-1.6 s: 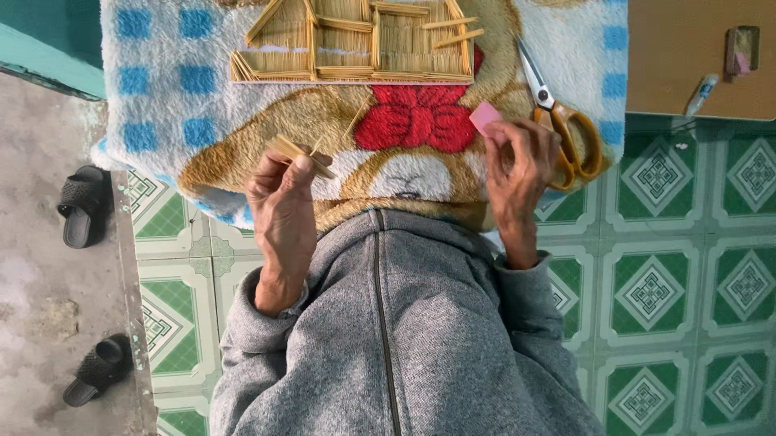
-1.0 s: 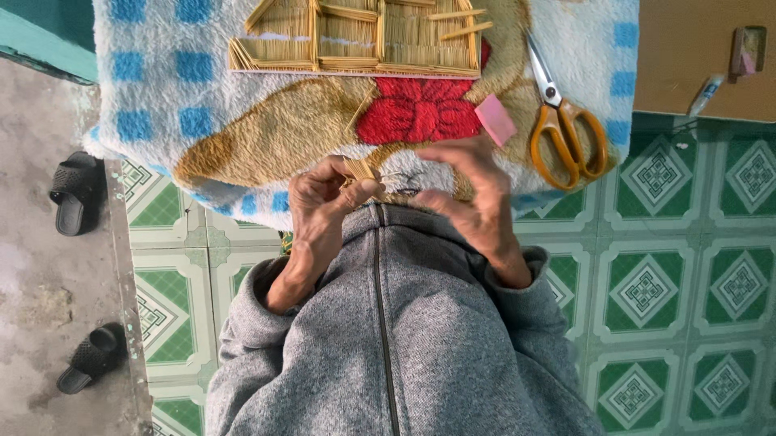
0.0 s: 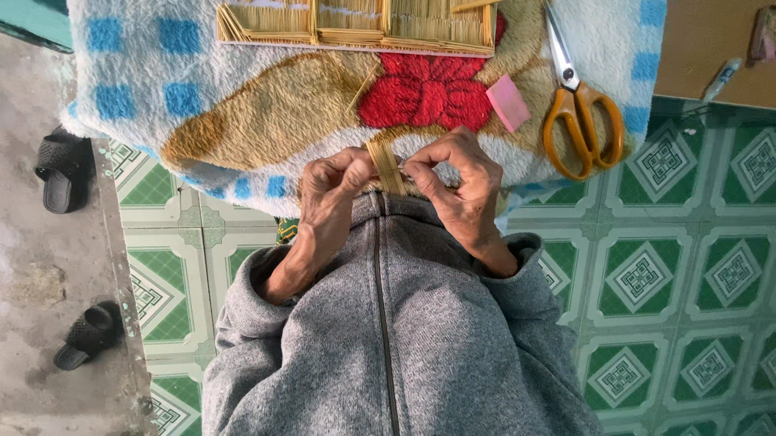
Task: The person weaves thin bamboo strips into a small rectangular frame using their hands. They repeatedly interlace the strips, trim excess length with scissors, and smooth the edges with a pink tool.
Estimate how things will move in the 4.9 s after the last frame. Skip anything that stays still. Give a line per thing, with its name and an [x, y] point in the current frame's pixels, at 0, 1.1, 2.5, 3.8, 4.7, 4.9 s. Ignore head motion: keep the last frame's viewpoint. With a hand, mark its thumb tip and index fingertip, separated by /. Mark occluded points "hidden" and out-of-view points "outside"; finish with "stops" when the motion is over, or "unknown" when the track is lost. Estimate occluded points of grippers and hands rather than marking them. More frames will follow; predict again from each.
woven bamboo strip bundle: [387, 167] [361, 159] [308, 130] [330, 153] [330, 161] [330, 161]
single thin bamboo strip: [360, 91] [360, 91] [357, 99] [365, 143] [358, 163] [357, 164]
left hand: [379, 158]/[387, 170] [380, 163]/[370, 164] [312, 135]/[305, 139] [349, 162]/[345, 154] [348, 163]/[339, 163] [349, 164]/[340, 164]
right hand: [406, 159]/[412, 162] [434, 126]/[431, 124] [374, 87]/[363, 84] [370, 146]/[378, 132] [373, 170]/[376, 158] [369, 171]/[373, 158]

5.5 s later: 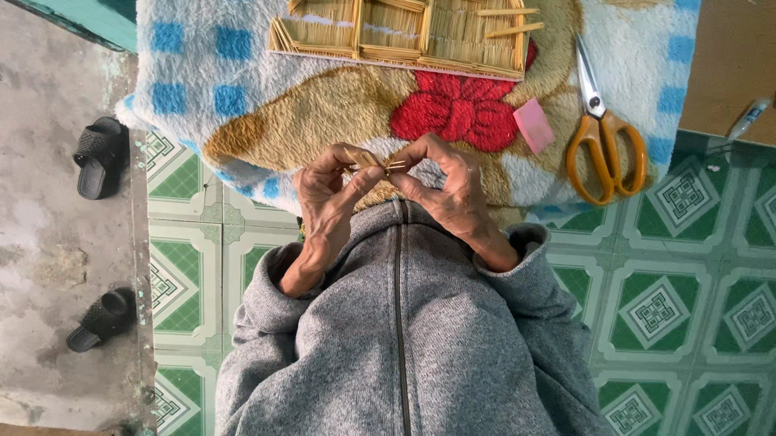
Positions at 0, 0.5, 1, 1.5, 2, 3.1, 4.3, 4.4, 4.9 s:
woven bamboo strip bundle: [373, 165] [373, 165] [371, 163] [371, 162] [371, 160] [383, 155] stops
left hand: [383, 169]/[372, 168] [386, 169]/[372, 169] [381, 168]/[368, 169] [384, 167]/[367, 169] [388, 165]/[372, 168] [385, 172]/[383, 153] [384, 167]/[373, 131] [381, 164]/[371, 124] [379, 168]/[365, 116]
right hand: [385, 175]/[395, 164] [381, 174]/[389, 163] [381, 175]/[389, 165] [379, 177]/[391, 165] [379, 171]/[389, 162] [399, 155]/[403, 158] [400, 147]/[405, 153] [399, 149]/[405, 154] [400, 153]/[404, 157]

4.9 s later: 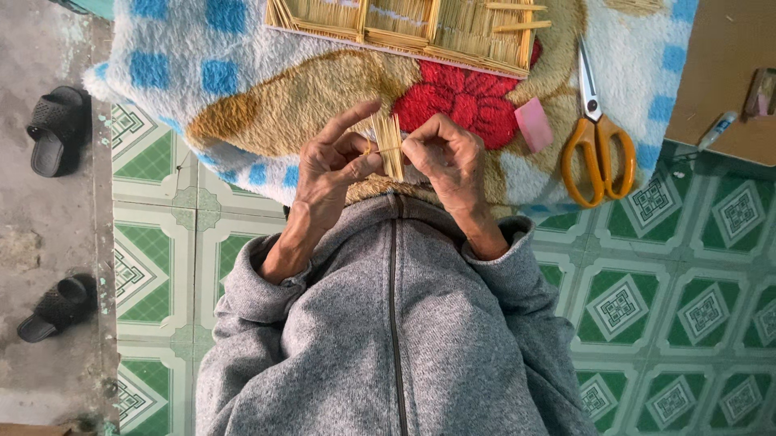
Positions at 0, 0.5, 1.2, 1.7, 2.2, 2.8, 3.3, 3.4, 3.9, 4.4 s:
woven bamboo strip bundle: [389, 147] [387, 147] [385, 146] [382, 145] [376, 148] [370, 142] [376, 140] stops
left hand: [383, 160]/[370, 103] [382, 160]/[370, 107] [391, 163]/[381, 150] [400, 163]/[385, 144] [390, 157]/[372, 160] [394, 144]/[375, 153] [393, 136]/[385, 147] [393, 135]/[386, 144] [384, 132]/[378, 137] [380, 136]/[376, 141]
right hand: [404, 145]/[408, 149] [402, 144]/[406, 149] [403, 145]/[408, 150] [401, 146]/[406, 148] [394, 150]/[398, 154] [395, 139]/[399, 141] [399, 137]/[403, 137] [401, 135]/[404, 135] [393, 166]/[401, 134] [393, 166]/[401, 142]

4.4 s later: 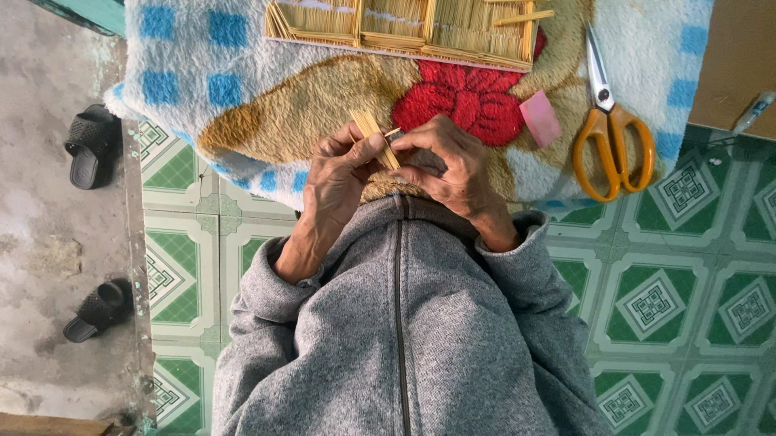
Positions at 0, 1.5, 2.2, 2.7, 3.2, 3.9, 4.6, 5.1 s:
woven bamboo strip bundle: [376, 140] [386, 166] [384, 168] [363, 153] [379, 135] [373, 106] stops
orange-handled scissors: [606, 110] [606, 110] [606, 110] [606, 110] [612, 115] [464, 144] [453, 136] [460, 134]
left hand: [379, 140]/[376, 145] [400, 169]/[388, 171] [402, 169]/[388, 173] [381, 154]/[369, 160] [395, 141]/[392, 142] [395, 110]/[385, 105] [385, 110]/[379, 113] [390, 108]/[381, 110]
right hand: [389, 170]/[396, 146] [369, 213]/[374, 129] [370, 200]/[376, 127] [472, 142]/[481, 108] [605, 170]/[633, 143] [488, 186]/[503, 151] [483, 172]/[492, 144] [488, 170]/[496, 143]

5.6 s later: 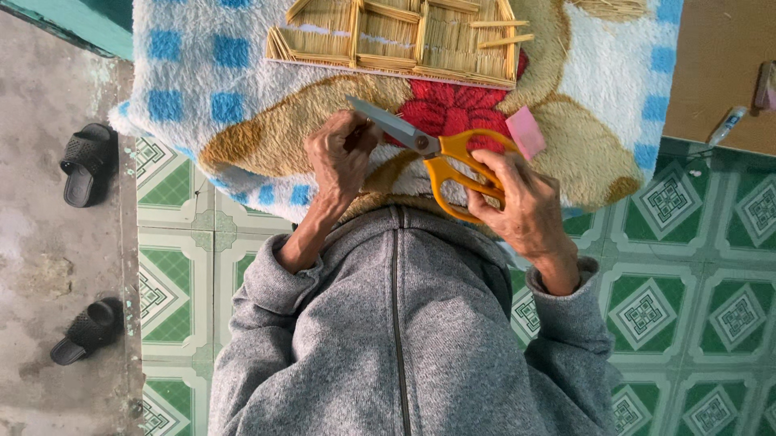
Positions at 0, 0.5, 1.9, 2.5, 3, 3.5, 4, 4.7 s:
woven bamboo strip bundle: [363, 128] [365, 125] [447, 179] [420, 170] [399, 170] [396, 169] [414, 165] [395, 162]
orange-handled scissors: [438, 149] [440, 145] [658, 207] [607, 121] stops
left hand: [377, 128]/[370, 129] [381, 124]/[372, 126] [448, 183]/[434, 193] [433, 180]/[423, 179] [415, 177]/[404, 176] [408, 175]/[398, 177] [421, 178]/[410, 178] [402, 172]/[394, 167]
right hand: [469, 182]/[474, 155] [471, 179]/[478, 153] [646, 246]/[673, 235] [484, 185]/[491, 154] [415, 174]/[420, 163] [412, 166]/[419, 162] [434, 165]/[446, 163] [414, 162]/[421, 157]

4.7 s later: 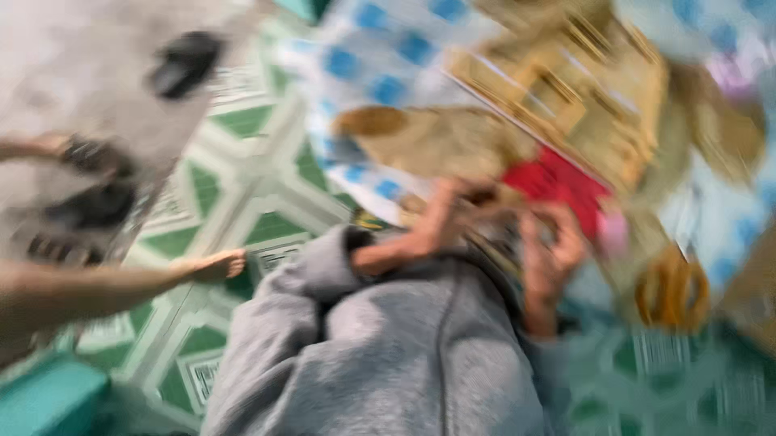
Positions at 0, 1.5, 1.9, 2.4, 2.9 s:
left hand: [512, 215]/[503, 207] [528, 223]/[520, 210] [519, 217]/[508, 207] [527, 222]/[519, 205] [527, 220]/[519, 208]

